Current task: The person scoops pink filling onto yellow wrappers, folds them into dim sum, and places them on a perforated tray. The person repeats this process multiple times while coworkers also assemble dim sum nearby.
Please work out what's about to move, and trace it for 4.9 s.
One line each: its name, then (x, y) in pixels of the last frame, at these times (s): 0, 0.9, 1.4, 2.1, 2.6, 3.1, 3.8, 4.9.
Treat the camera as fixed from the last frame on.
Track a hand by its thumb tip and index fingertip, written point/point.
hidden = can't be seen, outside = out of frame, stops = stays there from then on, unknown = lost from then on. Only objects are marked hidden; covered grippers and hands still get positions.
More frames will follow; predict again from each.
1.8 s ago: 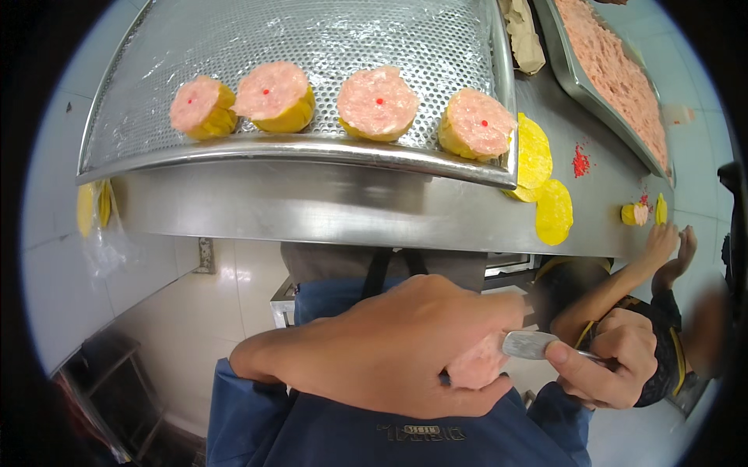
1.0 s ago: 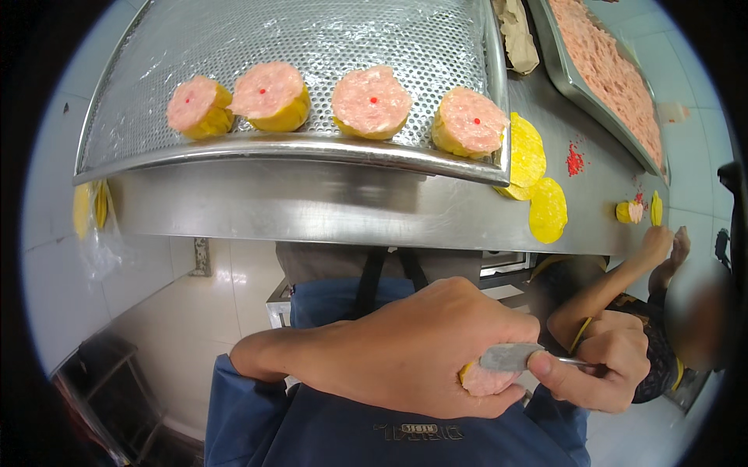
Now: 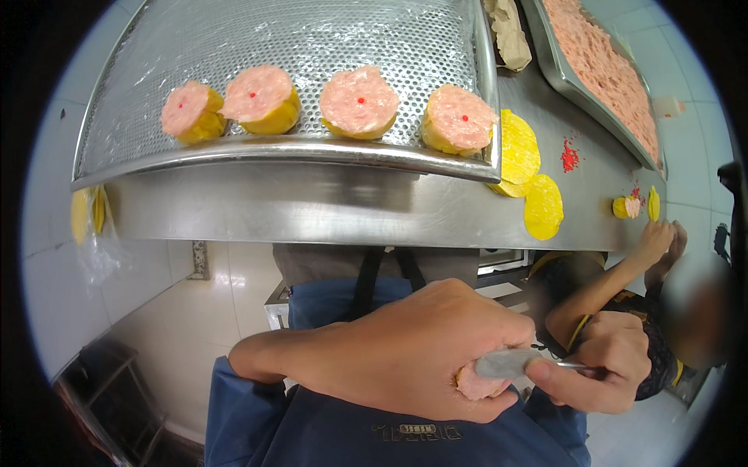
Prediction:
small metal spatula: (529, 364) (543, 367) (546, 363) (550, 359) (547, 354) (546, 355) (553, 323) (594, 206)
yellow dim sum with pink filling: (480, 381) (477, 376) (479, 373) (483, 376) (482, 370) (486, 374) (471, 354) (473, 304)
left hand: (505, 395)/(499, 361) (506, 403)/(491, 371) (501, 397)/(488, 369) (509, 402)/(509, 358) (507, 390)/(492, 357) (508, 399)/(495, 364) (498, 377)/(475, 351) (507, 327)/(492, 305)
right hand: (531, 387)/(535, 370) (538, 391)/(545, 371) (541, 384)/(546, 372) (545, 382)/(552, 368) (546, 369)/(548, 365) (538, 383)/(547, 367) (562, 339)/(564, 320) (600, 244)/(603, 218)

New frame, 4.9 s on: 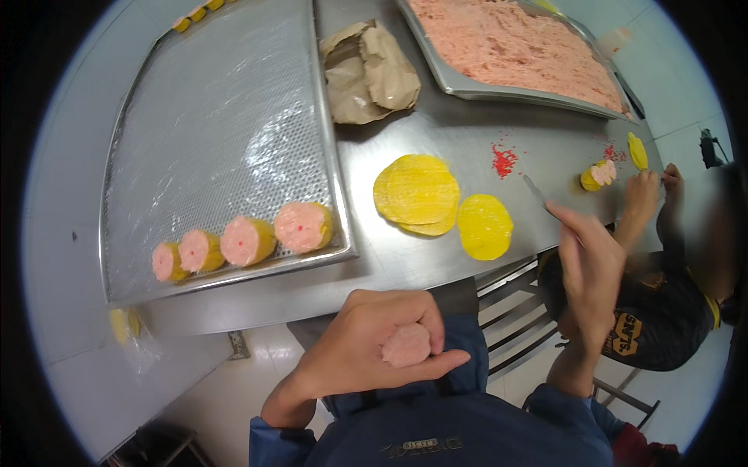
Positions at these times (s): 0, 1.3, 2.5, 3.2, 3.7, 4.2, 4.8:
small metal spatula: (542, 200) (507, 311) (476, 249) (472, 244) (390, 379) (336, 381) (324, 396)
yellow dim sum with pink filling: (407, 346) (421, 299) (156, 264) (162, 272) (148, 279) stops
yellow dim sum with pink filling: (593, 179) (593, 179) (593, 179) (593, 179) (593, 179) (593, 179) (573, 179)
yellow dim sum with pink filling: hidden hidden hidden hidden (628, 189) (611, 191) (596, 193)
left hand: (456, 357)/(432, 341) (445, 319)/(440, 289) (173, 281)/(160, 250) (198, 309)/(165, 250) (424, 387)/(302, 274) (343, 393)/(243, 337) (342, 404)/(271, 359)
right hand: (564, 235)/(555, 209) (524, 330)/(507, 310) (504, 264)/(486, 252) (498, 259)/(482, 249) (415, 379)/(426, 348) (599, 187)/(601, 159) (588, 204)/(587, 168)

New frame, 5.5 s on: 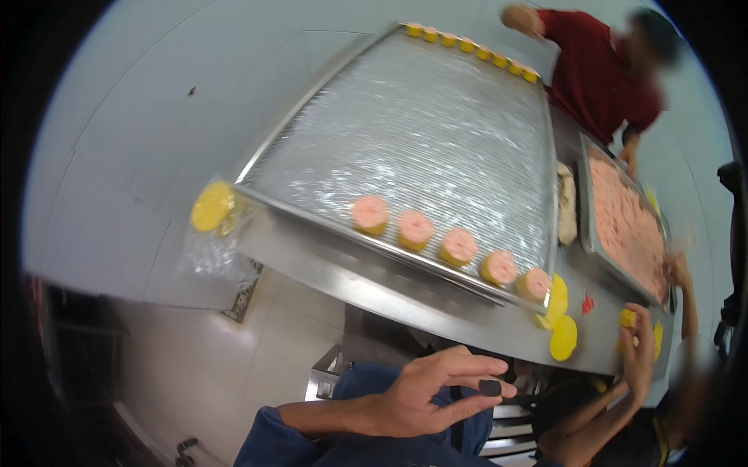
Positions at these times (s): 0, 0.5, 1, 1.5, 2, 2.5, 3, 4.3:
small metal spatula: (486, 389) (439, 393) (398, 371) (395, 363) (400, 363) (400, 363) (406, 360) (409, 356)
yellow dim sum with pink filling: (628, 318) (305, 154) (257, 175) stops
yellow dim sum with pink filling: hidden hidden (282, 173) (291, 181) (287, 181) (286, 183) (288, 181) (298, 191)
yellow dim sum with pink filling: (541, 295) (347, 186) (304, 177) (315, 193) (313, 198) (314, 188) (342, 202) (340, 210)
left hand: (487, 401)/(504, 360) (445, 410)/(444, 374) (404, 386)/(400, 351) (408, 383)/(394, 347) (412, 385)/(400, 349) (408, 381)/(406, 348) stops
right hand: (623, 334)/(627, 312) (317, 167)/(311, 141) (289, 181)/(274, 128) (330, 198)/(295, 125) (309, 181)/(298, 123) (303, 194)/(283, 135) (348, 202)/(326, 149) (313, 195)/(298, 186)

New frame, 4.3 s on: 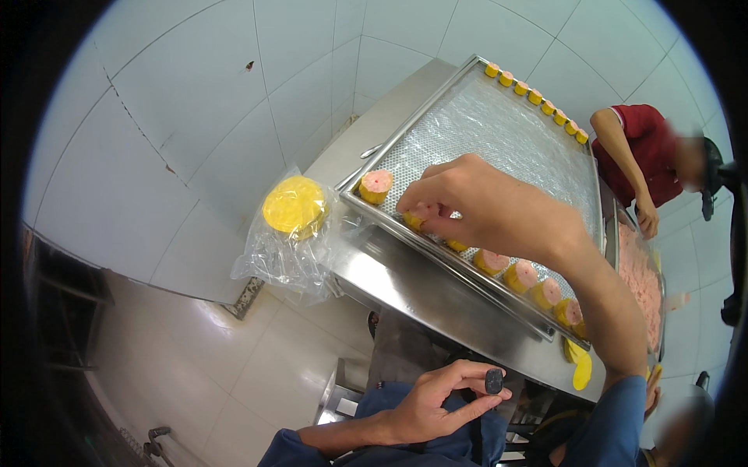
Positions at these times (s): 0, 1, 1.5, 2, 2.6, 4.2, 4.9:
small metal spatula: (492, 382) (494, 383) (492, 383) (490, 386) (500, 394) (606, 372) (640, 314)
round yellow wrapper: (582, 372) (582, 372) (582, 372) (582, 372) (582, 372) (587, 370) (561, 382)
left hand: (492, 403)/(495, 370) (492, 405)/(495, 374) (492, 406)/(494, 375) (494, 405)/(494, 378) (500, 395)/(500, 365) (575, 383)/(582, 376) (561, 374)/(563, 366)
right hand: (432, 222)/(412, 208) (491, 250)/(459, 180) (452, 225)/(410, 158) (457, 228)/(438, 176) (534, 414)/(543, 372) (598, 382)/(598, 373) (640, 325)/(640, 318)

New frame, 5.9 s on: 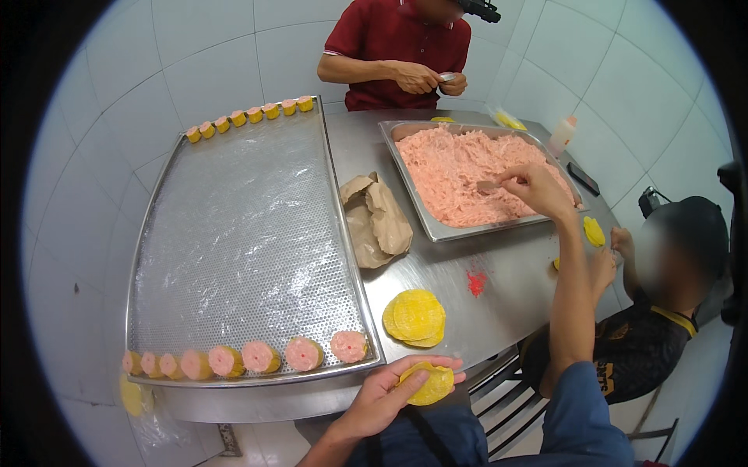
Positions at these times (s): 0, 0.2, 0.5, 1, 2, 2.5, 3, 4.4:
small metal spatula: (498, 184) (491, 186) (496, 192) (497, 176) (484, 178) (491, 175) (458, 380) (482, 188)
round yellow wrapper: (427, 383) (426, 384) (427, 383) (425, 383) (425, 384) (425, 379) (435, 387) (405, 404)
left hand: (427, 370)/(452, 360) (426, 374)/(450, 361) (428, 373)/(450, 360) (423, 371)/(438, 364) (428, 373)/(443, 366) (426, 371)/(446, 356) (390, 369)/(437, 346) (407, 408)/(408, 376)
right hand: (505, 186)/(501, 182) (499, 187)/(494, 182) (501, 194)/(498, 196) (500, 176)/(497, 180) (485, 177)/(480, 180) (495, 178)/(485, 181) (477, 390)/(460, 377) (490, 185)/(487, 187)

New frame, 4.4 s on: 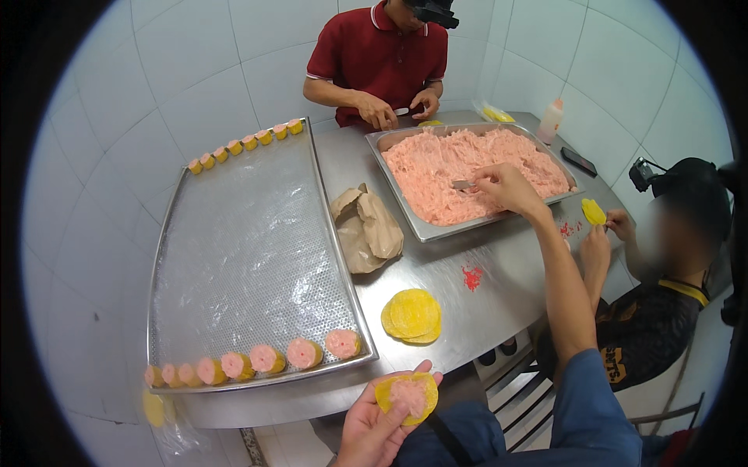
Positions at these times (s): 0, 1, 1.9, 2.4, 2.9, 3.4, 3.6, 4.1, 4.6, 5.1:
small metal spatula: (471, 184) (462, 174) (448, 390) (460, 400) (468, 433) (473, 435) (473, 424) (482, 423) stops
round yellow wrapper: (407, 398) (412, 404) (407, 398) (418, 411) (428, 450) (437, 456) (417, 451) (408, 443) (417, 453) (417, 455)
left hand: (408, 402)/(409, 373) (412, 411)/(416, 377) (388, 400)/(405, 361) (409, 412)/(418, 374) (446, 463)/(432, 437) (457, 457)/(441, 442) (447, 456)/(422, 444) (433, 453)/(418, 436) (441, 459)/(418, 451) (443, 459)/(419, 446)
right hand: (478, 181)/(477, 184) (465, 172)/(464, 180) (481, 391)/(455, 385) (493, 408)/(462, 400) (495, 442)/(452, 437) (491, 444)/(452, 439) (496, 437)/(467, 428) (491, 434)/(476, 426) (490, 434)/(469, 436) (498, 436)/(473, 433)

